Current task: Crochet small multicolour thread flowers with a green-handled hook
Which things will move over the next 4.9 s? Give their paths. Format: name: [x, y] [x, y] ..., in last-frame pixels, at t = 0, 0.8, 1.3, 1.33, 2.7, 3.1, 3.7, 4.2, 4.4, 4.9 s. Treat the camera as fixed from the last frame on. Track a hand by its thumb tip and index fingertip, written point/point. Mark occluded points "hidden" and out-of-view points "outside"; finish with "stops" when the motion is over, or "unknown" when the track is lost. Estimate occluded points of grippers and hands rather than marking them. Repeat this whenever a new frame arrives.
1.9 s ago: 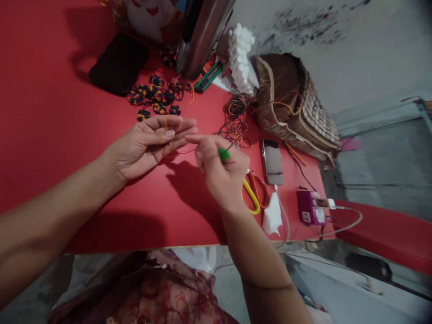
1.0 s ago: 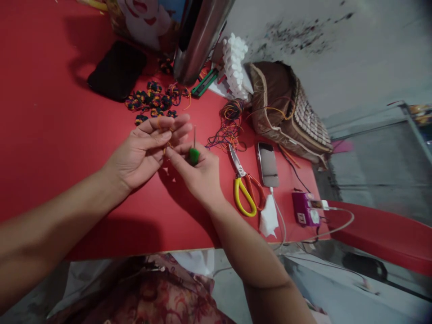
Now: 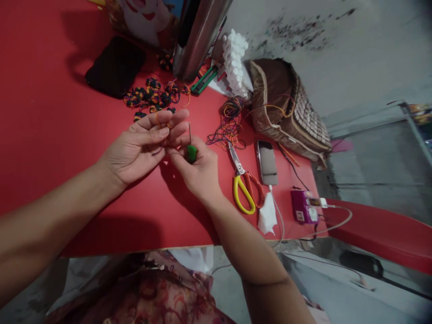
green-handled crochet hook: [191, 154] [195, 157] [196, 155] [195, 156] [199, 148] [205, 146] [186, 162] [196, 157] [190, 156] [196, 165]
multicolour thread strand: [166, 138] [166, 135] [166, 135] [166, 135] [167, 137] [168, 137] [158, 127] [168, 134] [171, 140] [172, 138]
left hand: [170, 132]/[167, 115] [169, 127]/[163, 110] [167, 126]/[160, 109] [167, 126]/[160, 109] [165, 129]/[160, 107] [167, 128]/[163, 111] [157, 118]/[151, 83] [174, 128]/[170, 115] [180, 136]/[177, 125] [174, 124]/[175, 119]
right hand: [167, 149]/[172, 149] [173, 151]/[176, 151] [170, 147]/[175, 147] [169, 148]/[174, 148] [172, 141]/[174, 146] [174, 138]/[181, 143] [146, 160]/[161, 164] [162, 145]/[173, 149] [162, 146]/[171, 154] [163, 155]/[173, 163]

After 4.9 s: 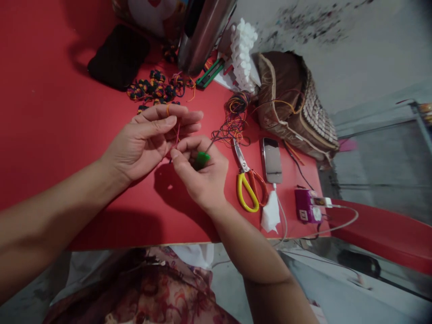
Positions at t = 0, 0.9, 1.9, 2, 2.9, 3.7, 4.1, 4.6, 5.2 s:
green-handled crochet hook: [202, 160] [202, 164] [204, 155] [203, 155] [209, 139] [194, 159] [185, 148] [186, 153] [201, 147]
multicolour thread strand: [178, 132] [182, 135] [183, 134] [185, 135] [170, 122] [170, 123] [160, 115] [163, 117] [172, 125]
left hand: [180, 118]/[181, 112] [190, 126]/[195, 119] [187, 134]/[193, 120] [190, 134]/[195, 121] [181, 123]/[179, 113] [182, 124]/[182, 116] [171, 116]/[170, 110] [175, 120]/[173, 113] [182, 129]/[184, 119]
right hand: [168, 150]/[177, 158] [171, 151]/[178, 161] [187, 142]/[187, 143] [189, 142]/[189, 143] [200, 129]/[191, 135] [184, 142]/[169, 157] [187, 154]/[181, 160] [183, 165]/[169, 165] [196, 136]/[194, 141]

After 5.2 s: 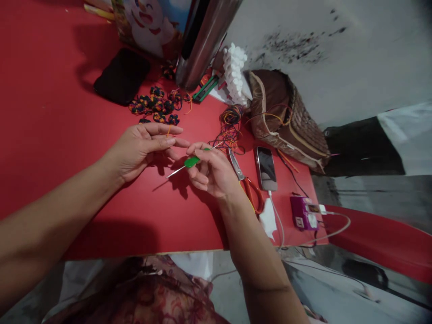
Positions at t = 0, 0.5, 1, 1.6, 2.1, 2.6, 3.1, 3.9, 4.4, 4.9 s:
green-handled crochet hook: [197, 158] [215, 152] [214, 160] [215, 158] [209, 159] [202, 161] [203, 158] [200, 156] [204, 155] [195, 160]
multicolour thread strand: [170, 138] [172, 138] [174, 144] [177, 148] [179, 141] [178, 137] [180, 134] [175, 132] stops
left hand: [179, 141]/[181, 132] [179, 145]/[183, 131] [180, 151]/[187, 139] [183, 157]/[191, 144] [183, 147]/[189, 133] [178, 142]/[180, 130] [182, 139]/[185, 120] [176, 137]/[182, 119] stops
right hand: [192, 148]/[191, 152] [215, 143]/[211, 148] [211, 151]/[206, 153] [212, 148]/[211, 153] [206, 148]/[200, 151] [199, 155]/[193, 146] [201, 147]/[193, 139] [194, 154]/[193, 138] [200, 149]/[192, 140] [185, 159]/[181, 140]

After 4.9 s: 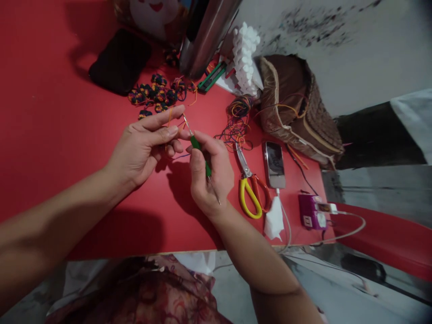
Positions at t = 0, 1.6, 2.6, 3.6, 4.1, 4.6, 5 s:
green-handled crochet hook: [201, 157] [225, 153] [229, 152] [204, 153] [204, 156] [216, 153] [226, 150]
multicolour thread strand: [178, 125] [177, 130] [183, 135] [183, 133] [176, 125] [171, 128] [170, 130]
left hand: [182, 128]/[184, 110] [181, 131]/[189, 112] [190, 135]/[198, 119] [185, 136]/[190, 116] [177, 128]/[183, 104] [169, 133]/[184, 113] [170, 133]/[188, 110]
right hand: [190, 156]/[186, 133] [215, 146]/[201, 139] [220, 147]/[217, 140] [196, 150]/[190, 133] [197, 157]/[189, 133] unknown

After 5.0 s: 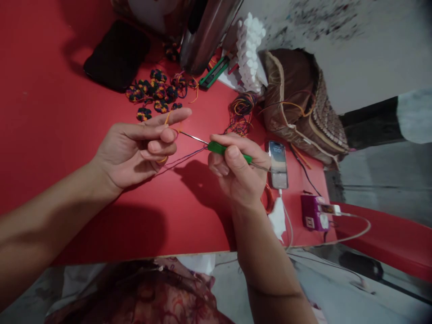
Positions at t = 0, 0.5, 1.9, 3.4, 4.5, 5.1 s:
green-handled crochet hook: [229, 152] [234, 150] [223, 155] [224, 155] [208, 162] [217, 161]
multicolour thread strand: [169, 129] [177, 132] [171, 127] [184, 143] [187, 139] [179, 133]
left hand: [170, 133]/[189, 108] [180, 137]/[192, 116] [180, 126]/[183, 114] [183, 148]/[199, 127] [187, 141]/[198, 114] [178, 137]/[194, 110]
right hand: [225, 145]/[211, 140] [229, 140]/[217, 133] [211, 138]/[202, 143] [214, 135]/[208, 144] [199, 147]/[194, 143] [202, 149]/[198, 139]

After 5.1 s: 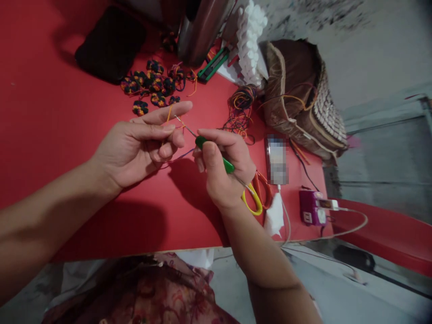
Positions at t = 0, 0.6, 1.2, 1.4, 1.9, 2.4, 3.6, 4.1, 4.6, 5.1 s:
green-handled crochet hook: [215, 155] [225, 152] [226, 148] [224, 146] [232, 152] [222, 147] [214, 148] [217, 149] [217, 152] [215, 158]
multicolour thread strand: [176, 127] [169, 125] [175, 128] [177, 128] [175, 135] [183, 136] [185, 143] [188, 146] [190, 142] [183, 136]
left hand: [175, 131]/[192, 103] [168, 129]/[189, 109] [169, 136]/[195, 115] [174, 135]/[198, 110] [167, 138]/[201, 120] [184, 143]/[208, 119] [187, 152]/[204, 130] [188, 150]/[209, 136] [196, 144]/[202, 125] [187, 141]/[199, 116]
right hand: [199, 142]/[196, 133] [215, 135]/[207, 135] [224, 129]/[208, 136] [224, 127]/[210, 134] [223, 134]/[212, 142] [222, 126]/[206, 139] [195, 139]/[191, 137] [195, 142]/[193, 139] [194, 140]/[192, 136] [200, 151]/[192, 137]

